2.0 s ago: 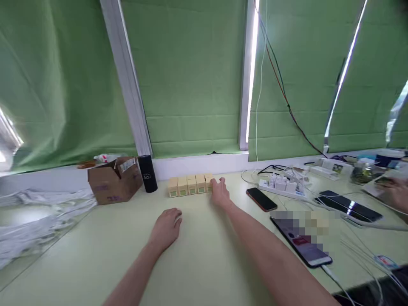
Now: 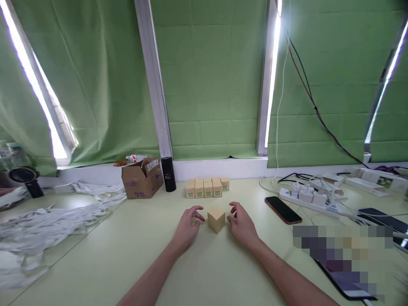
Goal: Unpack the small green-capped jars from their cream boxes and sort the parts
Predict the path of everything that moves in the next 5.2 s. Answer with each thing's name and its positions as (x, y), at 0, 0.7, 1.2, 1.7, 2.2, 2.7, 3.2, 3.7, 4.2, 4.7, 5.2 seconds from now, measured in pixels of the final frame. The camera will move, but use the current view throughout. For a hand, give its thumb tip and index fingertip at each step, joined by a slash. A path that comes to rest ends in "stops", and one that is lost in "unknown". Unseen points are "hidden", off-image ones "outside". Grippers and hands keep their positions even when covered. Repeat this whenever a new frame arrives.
small cream box: (216, 220) (215, 222) (211, 213) (214, 213) (214, 213) (216, 215) (216, 216) (216, 216) (215, 216) (211, 215) (212, 215)
left hand: (196, 223)/(203, 209) (210, 230)/(208, 214) (205, 220)/(205, 207) (209, 221)/(215, 217) (210, 221)/(215, 219) (209, 222)/(213, 215) (211, 224)/(215, 216) (210, 225)/(213, 212) (209, 226)/(215, 211) (208, 224)/(211, 203) (209, 222)/(213, 204)
right hand: (231, 217)/(229, 207) (230, 225)/(223, 212) (225, 218)/(222, 208) (223, 223)/(222, 205) (222, 226)/(220, 207) (223, 223)/(222, 207) (222, 222)/(220, 208) (230, 214)/(226, 205) (235, 208)/(233, 198) (229, 217)/(219, 211) (223, 214)/(221, 214)

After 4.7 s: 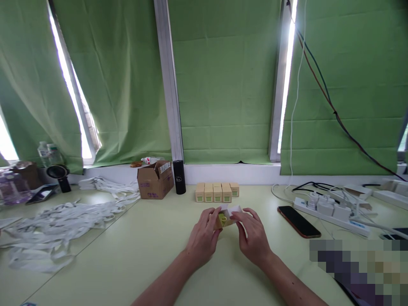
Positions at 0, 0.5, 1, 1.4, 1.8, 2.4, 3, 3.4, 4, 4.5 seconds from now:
small cream box: (221, 219) (222, 220) (222, 217) (218, 214) (208, 207) (213, 211) (226, 215) stops
green jar cap: (222, 219) (223, 220) (230, 219) (242, 217) (234, 225) (229, 230) stops
clear square jar: hidden hidden hidden (236, 217) (232, 233) (229, 239) stops
left hand: (217, 229)/(221, 207) (219, 227)/(223, 209) (218, 225)/(226, 209) (214, 222)/(218, 204) (206, 209)/(199, 196) (206, 209)/(208, 206) (216, 217)/(216, 207) (222, 225)/(222, 208) (222, 225)/(221, 207) (221, 234)/(220, 209)
right hand: (239, 224)/(230, 216) (233, 220)/(231, 219) (237, 214)/(235, 217) (246, 210)/(246, 214) (236, 218)/(238, 224) (231, 223)/(230, 221) (233, 216)/(230, 214) (233, 216)/(232, 212) (229, 219)/(231, 212) (232, 217)/(230, 214)

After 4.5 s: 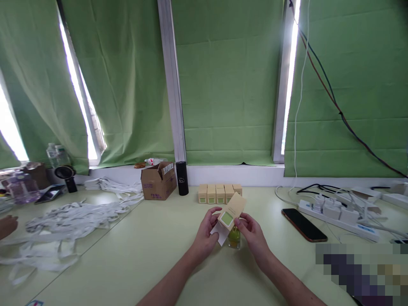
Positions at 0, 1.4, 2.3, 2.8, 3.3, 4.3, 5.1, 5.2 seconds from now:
small cream box: (230, 215) (232, 218) (224, 218) (202, 198) (191, 215) (195, 213) (191, 213) (191, 213)
green jar cap: (235, 234) (235, 234) (235, 234) (235, 234) (235, 234) (234, 233) (238, 219) (237, 219)
clear square jar: (235, 243) (235, 243) (235, 243) (235, 243) (235, 243) (233, 242) (238, 224) (237, 225)
left hand: (224, 235)/(223, 210) (226, 230)/(222, 211) (211, 218)/(214, 215) (196, 205)/(195, 202) (185, 211)/(183, 209) (199, 209)/(201, 203) (221, 219)/(225, 218) (223, 219)/(227, 218)
right hand: (236, 218)/(234, 216) (238, 215)/(233, 216) (242, 216)/(240, 213) (242, 216)/(240, 214) (242, 216)/(239, 216) (236, 247)/(234, 230) (245, 220)/(237, 216) (244, 221)/(235, 213)

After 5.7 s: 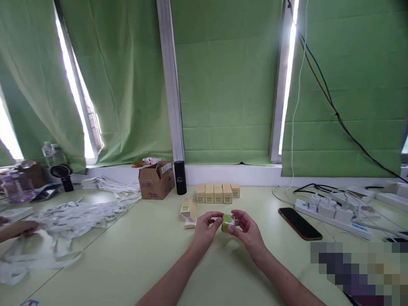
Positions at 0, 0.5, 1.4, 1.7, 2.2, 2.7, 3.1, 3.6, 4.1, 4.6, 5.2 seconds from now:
green jar cap: (226, 223) (226, 221) (223, 220) (214, 213) (214, 215) (214, 217) (218, 221) (220, 227) (223, 224) (230, 224) (225, 223)
clear square jar: (233, 224) (232, 221) (232, 227) (234, 219) (255, 214) (253, 218) stops
white jar insert: hidden (230, 221) (228, 224) (219, 216) (219, 217) (219, 218) (222, 220) (226, 228) (229, 225) stops
left hand: (223, 217)/(223, 216) (224, 219)/(222, 216) (220, 214)/(217, 218) (211, 207)/(210, 212) (212, 209)/(210, 215) (213, 209)/(211, 216) (217, 213)/(213, 221) (221, 221)/(216, 224) (219, 214)/(216, 217) (220, 215)/(219, 217) (226, 223)/(227, 220)
right hand: (228, 228)/(233, 213) (229, 227)/(233, 213) (228, 232)/(228, 217) (235, 228)/(235, 211) (255, 216)/(256, 207) (256, 219)/(255, 207) (236, 228)/(229, 214) (232, 232)/(222, 222) (232, 230)/(226, 221) (235, 220)/(230, 222) (230, 228)/(226, 221)

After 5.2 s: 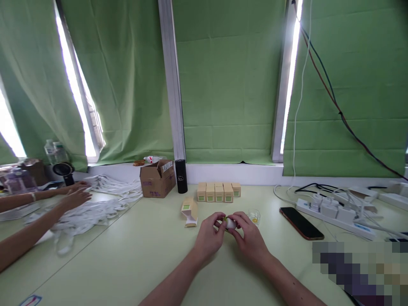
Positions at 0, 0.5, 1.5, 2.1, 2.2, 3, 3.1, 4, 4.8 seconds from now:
green jar cap: (226, 222) (225, 223) (224, 221) (226, 222) (226, 220) (221, 214) (220, 213) stops
white jar insert: (230, 224) (230, 225) (228, 223) (232, 221) (233, 220) (243, 210) (244, 208) (238, 212) (235, 217)
left hand: (226, 222)/(228, 218) (228, 223)/(231, 220) (223, 224)/(230, 222) (228, 231)/(228, 216) (230, 227)/(229, 217) (223, 217)/(220, 207) (221, 215)/(218, 206) (221, 215)/(217, 207) (223, 217)/(217, 207)
right hand: (231, 227)/(227, 220) (232, 229)/(227, 221) (232, 227)/(225, 222) (233, 225)/(230, 220) (233, 223)/(230, 220) (247, 208)/(243, 208) (246, 207)/(245, 206) (243, 216)/(234, 206) (236, 224)/(233, 215)

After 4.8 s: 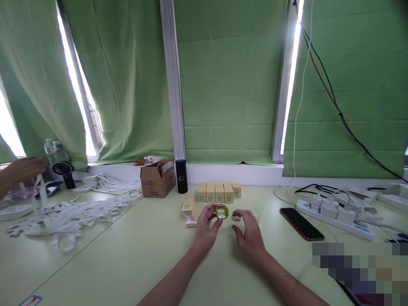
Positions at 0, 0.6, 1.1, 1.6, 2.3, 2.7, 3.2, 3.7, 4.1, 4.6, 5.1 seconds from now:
green jar cap: (221, 212) (226, 217) (229, 219) (231, 220) (231, 219) (229, 220) (230, 220) (230, 219) (229, 220) (227, 223) (228, 225)
left hand: (224, 217)/(218, 207) (227, 220)/(222, 221) (226, 218)/(225, 215) (223, 221)/(224, 213) (223, 220)/(225, 220) (223, 222)/(225, 222) (224, 222)/(226, 222) (225, 224)/(226, 216) (225, 229)/(225, 211) (223, 231)/(226, 215) (223, 231)/(232, 219)
right hand: (236, 225)/(233, 215) (228, 230)/(230, 212) (229, 228)/(231, 215) (231, 226)/(232, 213) (231, 226)/(230, 214) (230, 227)/(228, 216) (231, 227)/(228, 215) (231, 224)/(228, 211) (230, 227)/(227, 211) (234, 229)/(226, 219) (235, 225)/(226, 226)

